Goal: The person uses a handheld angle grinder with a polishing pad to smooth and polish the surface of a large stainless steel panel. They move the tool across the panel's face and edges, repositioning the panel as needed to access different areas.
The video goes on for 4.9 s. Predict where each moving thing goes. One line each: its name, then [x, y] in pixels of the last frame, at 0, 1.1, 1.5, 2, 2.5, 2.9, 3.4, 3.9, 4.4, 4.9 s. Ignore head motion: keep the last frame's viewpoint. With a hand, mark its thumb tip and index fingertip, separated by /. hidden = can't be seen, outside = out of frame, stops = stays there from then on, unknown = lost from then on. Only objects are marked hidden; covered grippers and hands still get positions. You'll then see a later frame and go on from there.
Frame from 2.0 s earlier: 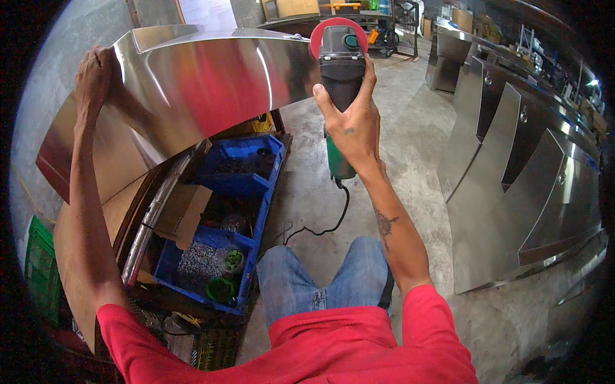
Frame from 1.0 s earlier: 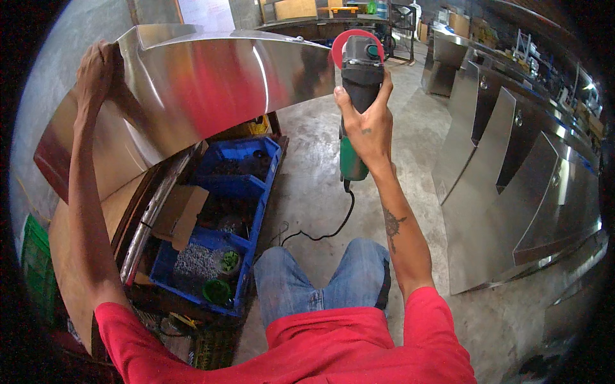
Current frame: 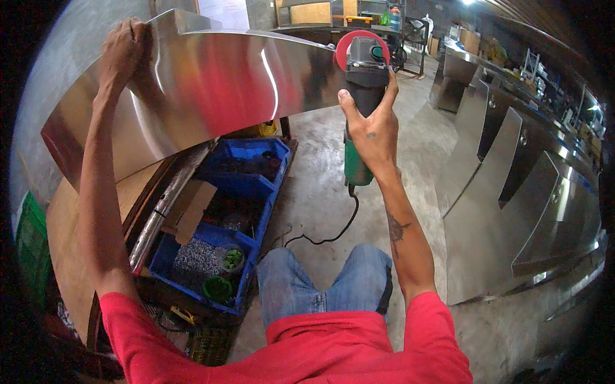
green and black angle grinder with red pad: [364, 98] [335, 87] [319, 84] [301, 79] [278, 75] [258, 72] [235, 69] [221, 70] [236, 74] [228, 71]
left hand: [140, 25]/[134, 27] [145, 22]/[139, 26] [145, 23]/[140, 26] [149, 22]/[144, 27] [152, 25]/[148, 26] [153, 23]/[150, 25] stops
right hand: [344, 94]/[389, 68] [311, 85]/[360, 50] [293, 83]/[344, 44] [274, 82]/[327, 33] [252, 80]/[301, 25] [233, 78]/[282, 20] [211, 78]/[256, 15] [196, 78]/[242, 16] [209, 81]/[259, 20] [198, 80]/[245, 20]

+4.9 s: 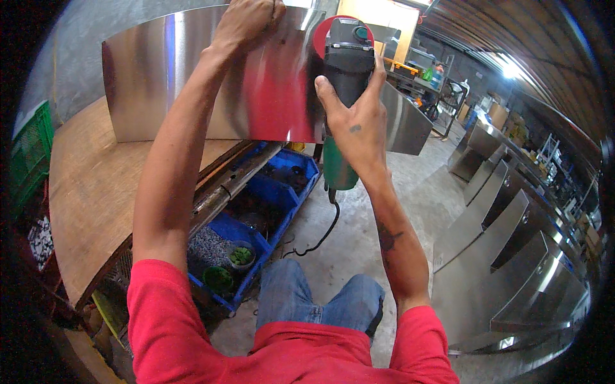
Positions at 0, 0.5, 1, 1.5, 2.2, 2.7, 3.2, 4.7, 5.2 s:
green and black angle grinder with red pad: [346, 88] [367, 62] [349, 87] [365, 53] [348, 95] [372, 50] [355, 88] [408, 141] [434, 164]
left hand: [275, 0]/[264, 2] [274, 1]/[265, 1] outside/[264, 1] [274, 1]/outside [275, 0]/[265, 0] [273, 3]/[265, 0] outside outside outside
right hand: [320, 82]/[375, 53] [341, 42]/[389, 28] [325, 80]/[370, 54] [346, 29]/[369, 27] [324, 87]/[373, 61] [349, 32]/[395, 21] [331, 81]/[388, 55] [395, 131]/[431, 120] [428, 152]/[450, 152]

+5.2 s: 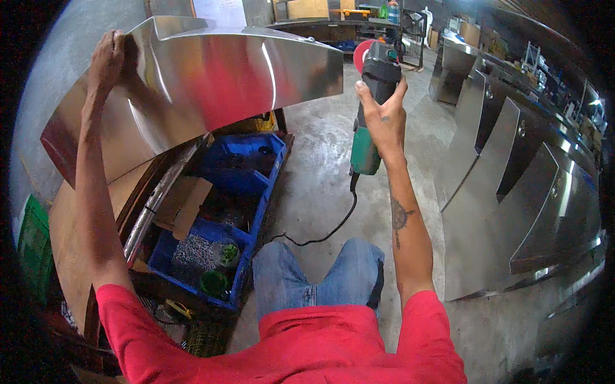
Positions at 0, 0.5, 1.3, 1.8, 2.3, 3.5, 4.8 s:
green and black angle grinder with red pad: [375, 96] [381, 140] [431, 87] [393, 77] [376, 66] [366, 65] [370, 79]
left hand: [118, 34]/[117, 35] [110, 49]/[111, 56] [120, 85]/[122, 90] [90, 127]/[89, 140] stops
right hand: [358, 85]/[394, 76] [375, 128]/[382, 130] [429, 61]/[426, 93] [372, 61]/[396, 70] [354, 56]/[388, 56] [344, 58]/[378, 56] [348, 73]/[389, 66]

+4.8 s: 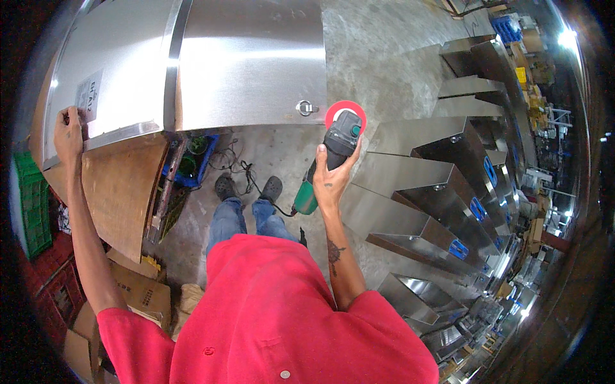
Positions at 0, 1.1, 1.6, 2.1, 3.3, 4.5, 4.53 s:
green and black angle grinder with red pad: [332, 156] [335, 157] [332, 157] [325, 159] [317, 160] [301, 166] [301, 166]
right hand: [321, 147]/[360, 138] [324, 148]/[365, 139] [320, 149]/[360, 140] [314, 151]/[354, 140] [302, 155]/[345, 141] [283, 164]/[327, 144] [282, 164]/[325, 144]

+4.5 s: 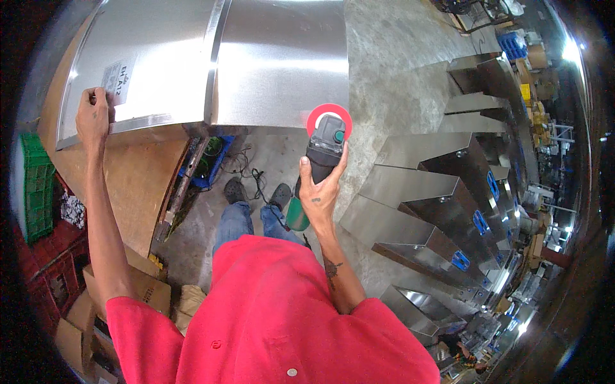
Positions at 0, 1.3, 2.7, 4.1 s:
green and black angle grinder with red pad: [320, 163] [293, 159] [254, 160] [284, 164]
left hand: [98, 88]/[97, 92] [107, 84]/[107, 90] [115, 82]/[116, 86] [111, 83]/[111, 86]
right hand: [304, 160]/[343, 144] [273, 156]/[321, 138] [236, 159]/[288, 132] [270, 158]/[322, 140]

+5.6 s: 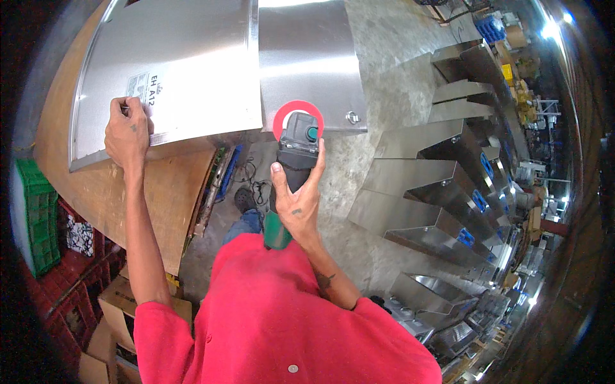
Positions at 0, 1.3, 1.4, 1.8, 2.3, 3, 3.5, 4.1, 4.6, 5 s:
green and black angle grinder with red pad: [294, 167] [344, 161] [347, 161] [355, 161] [365, 158] [367, 183] [378, 194] [384, 205] [386, 207] [384, 199]
left hand: [133, 98]/[128, 103] [121, 102]/[115, 107] [120, 102]/[115, 108] [117, 103]/[112, 111] [114, 106]/[110, 113] [273, 157]/[285, 132] [314, 160]/[319, 129] [346, 154]/[350, 130] [312, 138]/[330, 111] [285, 151]/[269, 150]
right hand: [276, 166]/[326, 140] [333, 154]/[365, 146] [335, 154]/[368, 146] [344, 154]/[376, 148] [356, 151]/[387, 146] [374, 170]/[382, 169] [386, 183]/[392, 182] [392, 194]/[398, 195] [393, 196]/[399, 195] [390, 188]/[397, 186]

